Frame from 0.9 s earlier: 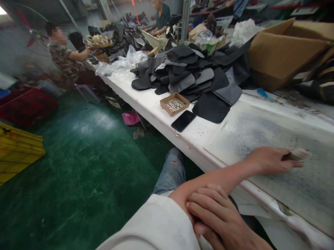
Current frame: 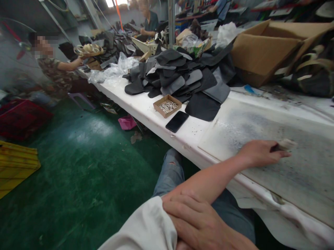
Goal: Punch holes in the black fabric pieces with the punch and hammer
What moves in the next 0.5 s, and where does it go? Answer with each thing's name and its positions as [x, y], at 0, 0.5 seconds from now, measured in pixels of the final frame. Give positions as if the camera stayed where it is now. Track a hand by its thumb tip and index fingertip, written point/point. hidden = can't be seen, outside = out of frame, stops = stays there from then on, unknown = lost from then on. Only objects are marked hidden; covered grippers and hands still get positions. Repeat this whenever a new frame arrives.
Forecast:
right hand: outside/[161, 215] [189, 240]/[174, 206]

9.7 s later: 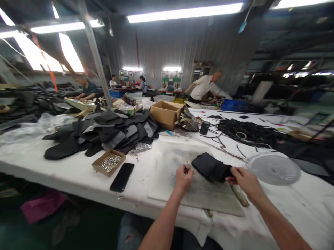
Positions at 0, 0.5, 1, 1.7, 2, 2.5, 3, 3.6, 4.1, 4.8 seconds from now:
black fabric piece with strap: [212, 168] [211, 173] [209, 171] [223, 197] [215, 201] [217, 202] [216, 199] [245, 206] [232, 208] [218, 211]
right hand: [229, 169]/[228, 173] [215, 148]/[214, 154] [211, 157]/[209, 153] [240, 192]/[241, 195] [227, 204]/[228, 189] [233, 226]/[219, 206] [228, 216]/[218, 204] [269, 206]/[264, 214] unknown

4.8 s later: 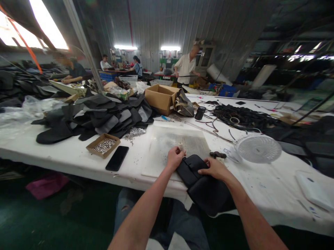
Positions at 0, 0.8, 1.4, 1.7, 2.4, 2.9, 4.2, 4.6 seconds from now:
tape-wrapped hole punch: [180, 149] [156, 136] [172, 141] [177, 142] [182, 151] [183, 151] [180, 145] [180, 144]
black fabric piece with strap: [204, 183] [188, 182] [188, 177] stops
left hand: [185, 150]/[183, 152] [162, 136]/[162, 139] [179, 143]/[177, 146] [184, 144]/[182, 147] [188, 154]/[186, 153] [189, 155]/[186, 155] [186, 149]/[183, 149] [185, 148]/[183, 149]
right hand: [201, 170]/[202, 165] [194, 166]/[195, 168] [188, 158]/[189, 152] [183, 166]/[183, 157] unknown

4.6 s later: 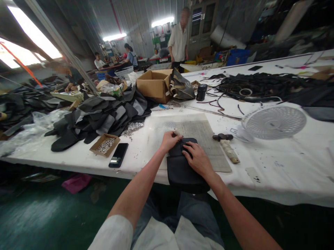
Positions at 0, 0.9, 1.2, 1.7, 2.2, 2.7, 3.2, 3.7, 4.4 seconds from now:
tape-wrapped hole punch: [176, 133] [176, 134] [176, 133] [176, 133] [179, 135] [180, 136] stops
hammer with wrapped handle: [228, 147] [228, 147] [228, 147] [228, 147] [228, 147] [226, 145] [217, 126] [190, 123] [195, 125]
right hand: [184, 151]/[182, 146] [184, 152]/[182, 146] [184, 151]/[182, 146] [184, 151]/[182, 146] [184, 151]/[181, 147] [219, 145]/[227, 143] [209, 128]/[210, 130] [187, 129]/[190, 113] [190, 131]/[197, 116]

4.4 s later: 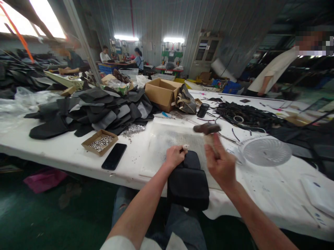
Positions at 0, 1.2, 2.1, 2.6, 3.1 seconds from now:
tape-wrapped hole punch: [185, 148] [177, 144] [173, 139] [173, 139] [175, 141]
black fabric piece with strap: [188, 181] [188, 181] [186, 179] [207, 179] outside
hammer with wrapped handle: [210, 140] [224, 165] stops
left hand: [185, 151]/[185, 152] [185, 145]/[182, 147] [181, 140]/[177, 143] [182, 141]/[177, 143] [183, 143]/[178, 143]
right hand: [207, 145]/[212, 132] [187, 168]/[186, 161] [191, 163]/[199, 158] [214, 184]/[208, 170] outside

